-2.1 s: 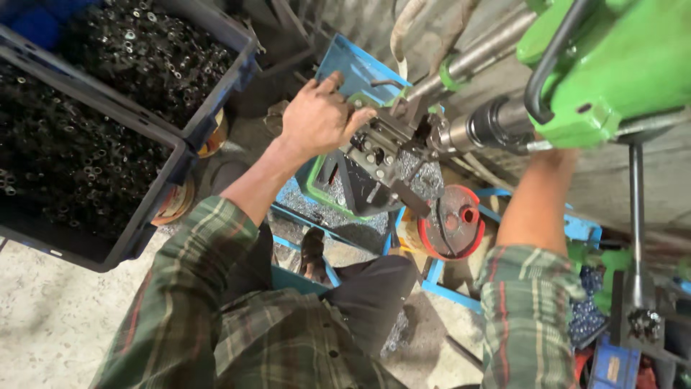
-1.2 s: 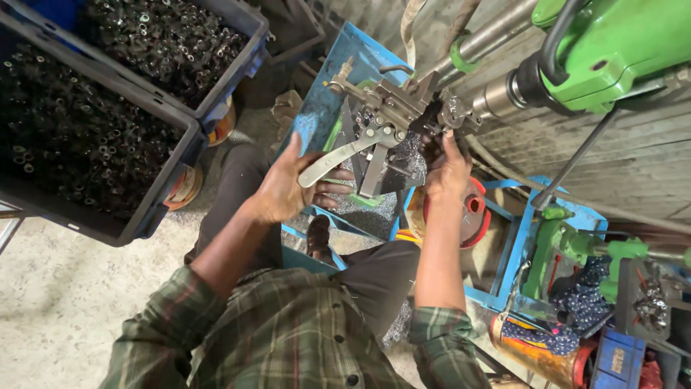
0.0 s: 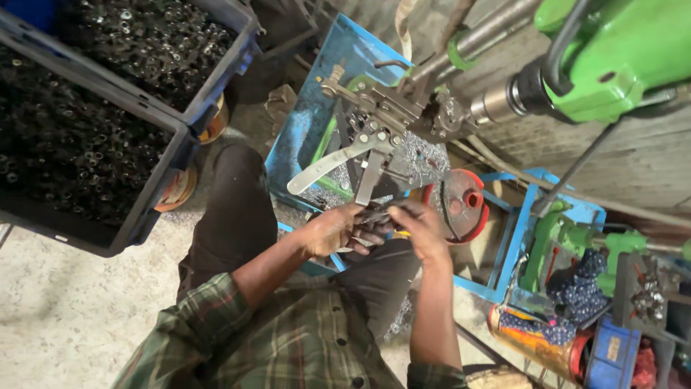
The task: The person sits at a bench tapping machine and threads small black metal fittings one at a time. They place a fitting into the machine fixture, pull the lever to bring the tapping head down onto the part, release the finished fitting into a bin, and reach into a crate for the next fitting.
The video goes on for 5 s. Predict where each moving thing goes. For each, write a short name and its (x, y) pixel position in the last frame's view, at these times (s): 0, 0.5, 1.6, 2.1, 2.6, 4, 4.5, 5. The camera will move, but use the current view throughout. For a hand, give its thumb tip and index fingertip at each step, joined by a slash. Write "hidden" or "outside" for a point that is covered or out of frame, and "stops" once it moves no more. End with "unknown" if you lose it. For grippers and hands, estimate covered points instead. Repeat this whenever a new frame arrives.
silver toggle clamp lever: (325, 165) (325, 165) (326, 152) (342, 104) (341, 105) (336, 111) stops
black spoked feed lever: (578, 164) (578, 164) (578, 164) (578, 164) hidden (643, 159) (638, 169) (637, 181)
small black metal fitting: (374, 218) (229, 113) hidden hidden hidden hidden hidden hidden
small black metal fitting: hidden (415, 134) (431, 119) stops
left hand: (365, 203)/(383, 218) (211, 101)/(224, 98) (365, 144)/(350, 107) (377, 103)/(348, 97) (375, 101)/(345, 98) (369, 98)/(338, 105) stops
right hand: (400, 204)/(396, 203) (390, 147)/(397, 135) (443, 137)/(443, 131) (618, 221)/(589, 210) unknown

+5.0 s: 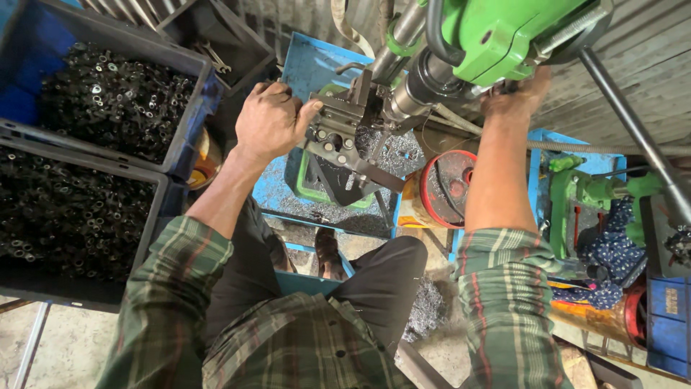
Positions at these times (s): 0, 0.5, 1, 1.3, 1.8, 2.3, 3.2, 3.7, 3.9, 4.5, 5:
silver toggle clamp lever: (292, 123) (291, 123) (291, 119) (282, 144) (298, 176) (298, 176) (290, 171) (276, 160) (277, 162) (298, 123) (297, 122)
black spoked feed lever: (629, 122) (608, 133) (516, 81) (536, 118) stops
small black metal fitting: (375, 110) (375, 110) (375, 110) (375, 110) (404, 168) (334, 232) hidden hidden hidden hidden hidden
left hand: (318, 104)/(293, 117) (319, 103)/(292, 115) (321, 101)/(299, 109) (304, 123)/(268, 94) (317, 192)/(346, 200) (326, 211)/(340, 216) (318, 151)/(289, 119) (310, 135)/(284, 104) (312, 137)/(287, 105) (333, 113)/(312, 96) (332, 105)/(306, 98)
right hand: (549, 49)/(524, 41) (564, 14)/(537, 2) (524, 64)/(506, 67) (442, 117)/(437, 123) (415, 155)/(414, 148) (361, 219)/(358, 211) (406, 141)/(402, 145) (415, 129)/(415, 132) (418, 125)/(417, 134) (447, 136)/(437, 143) (578, 220)/(587, 184)

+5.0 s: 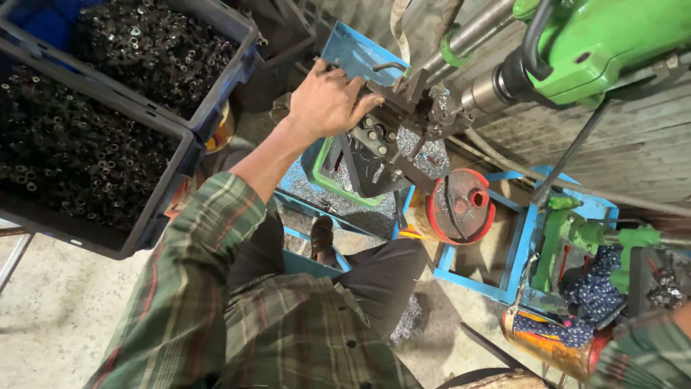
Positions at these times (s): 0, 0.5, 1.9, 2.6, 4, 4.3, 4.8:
silver toggle clamp lever: (340, 110) (348, 110) (350, 108) (347, 108) (306, 167) (306, 167) (316, 156)
black spoked feed lever: (573, 149) (574, 137) (568, 114) (572, 114) (570, 151) stops
small black metal fitting: (423, 108) (423, 108) (423, 108) (423, 108) (248, 146) hidden hidden
small black metal fitting: hidden hidden hidden hidden (406, 132) (407, 125) (422, 111)
left hand: (378, 101)/(353, 89) (384, 97)/(360, 90) (387, 97)/(355, 99) (379, 97)/(365, 82) (225, 114)/(240, 119) (185, 52)/(188, 58) (370, 151)/(350, 111)
right hand: (610, 247)/(619, 217) (575, 135)/(546, 130) (596, 75)/(580, 65) (606, 105)/(588, 80) (384, 143)/(389, 138) (380, 145)/(389, 135) (432, 177)/(433, 162)

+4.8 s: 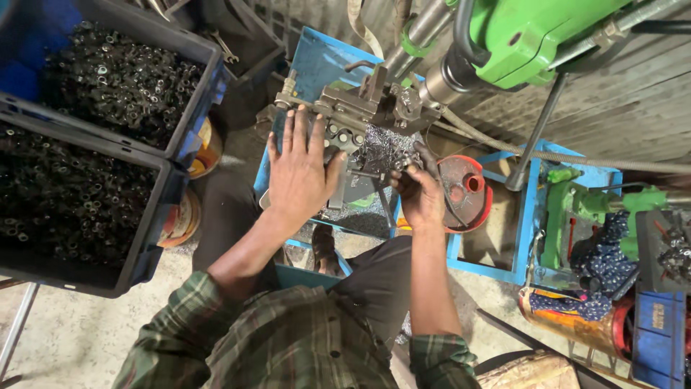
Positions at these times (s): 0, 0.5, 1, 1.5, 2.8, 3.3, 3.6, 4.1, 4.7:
silver toggle clamp lever: (296, 165) (293, 161) (287, 154) (286, 149) (286, 147) (308, 113) (309, 112) (316, 111) (320, 113)
black spoked feed lever: (539, 130) (539, 130) (539, 130) (539, 130) (539, 130) (539, 130) (539, 130) (561, 100) (566, 87)
left hand: (343, 155)/(317, 117) (336, 151)/(310, 113) (326, 136)/(300, 99) (325, 128)/(298, 93) (326, 127)/(299, 92) (344, 101)/(320, 87) (345, 97)/(321, 90) (353, 93)/(327, 93) (355, 92)/(330, 95)
right hand: (415, 170)/(414, 154) (413, 133)/(402, 138) (412, 127)/(406, 129) (436, 144)/(414, 136) (411, 135)/(415, 127) (636, 193)/(617, 178) unknown

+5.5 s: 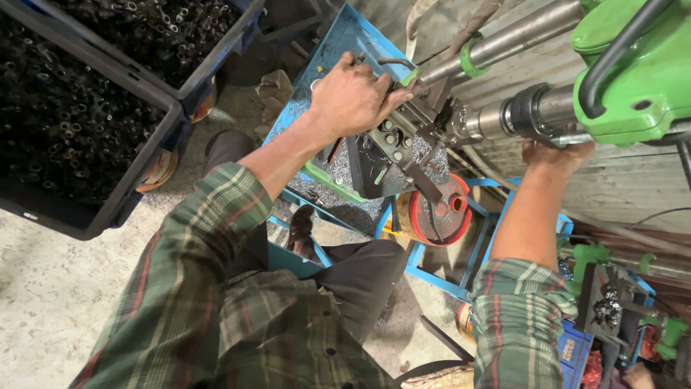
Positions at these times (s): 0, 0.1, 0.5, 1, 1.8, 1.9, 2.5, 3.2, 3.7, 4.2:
silver toggle clamp lever: (358, 106) (358, 105) (359, 105) (344, 125) (344, 153) stops
black spoked feed lever: (572, 144) (574, 144) (663, 204) (581, 168) hidden hidden hidden hidden hidden hidden
small black metal fitting: (443, 117) (443, 117) (443, 117) (443, 117) (339, 244) (325, 235) hidden hidden hidden hidden
left hand: (407, 98)/(374, 95) (406, 97)/(373, 94) (406, 97)/(379, 90) (386, 112)/(355, 58) (345, 210)/(354, 235) (329, 201)/(339, 227) (123, 103)/(82, 87) (140, 152)/(67, 127) (139, 153)/(63, 125) (122, 108)/(74, 75)
right hand: (591, 120)/(575, 106) (592, 118)/(575, 105) (635, 75)/(614, 55) (522, 163)/(501, 156) (361, 230)/(361, 223) (349, 226)/(348, 218) (336, 243)/(335, 240) (399, 260)/(393, 259) (400, 253)/(389, 255) (399, 258)/(391, 260)

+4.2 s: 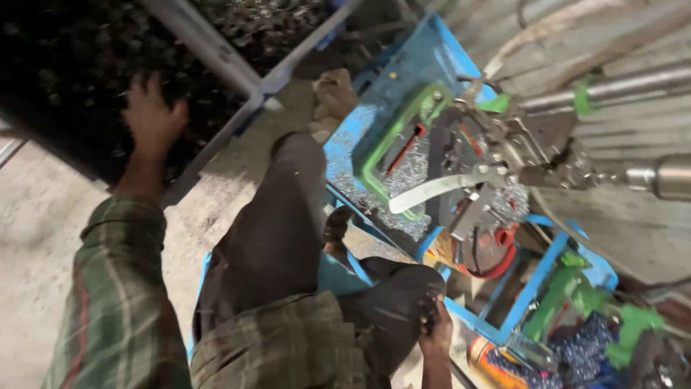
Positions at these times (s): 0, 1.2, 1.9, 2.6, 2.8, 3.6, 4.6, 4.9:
left hand: (199, 93)/(160, 53) (221, 114)/(188, 82) (138, 93)/(116, 112) (132, 93)/(112, 129) (143, 89)/(140, 129) (137, 83)/(148, 128) (119, 81)/(168, 93) (125, 89)/(173, 104)
right hand: (440, 292)/(431, 292) (423, 267)/(415, 267) (157, 70)/(190, 68) (152, 63)/(199, 72) (150, 53)/(201, 68) (143, 54)/(184, 63) (138, 58)/(165, 81) (138, 61)/(170, 76)

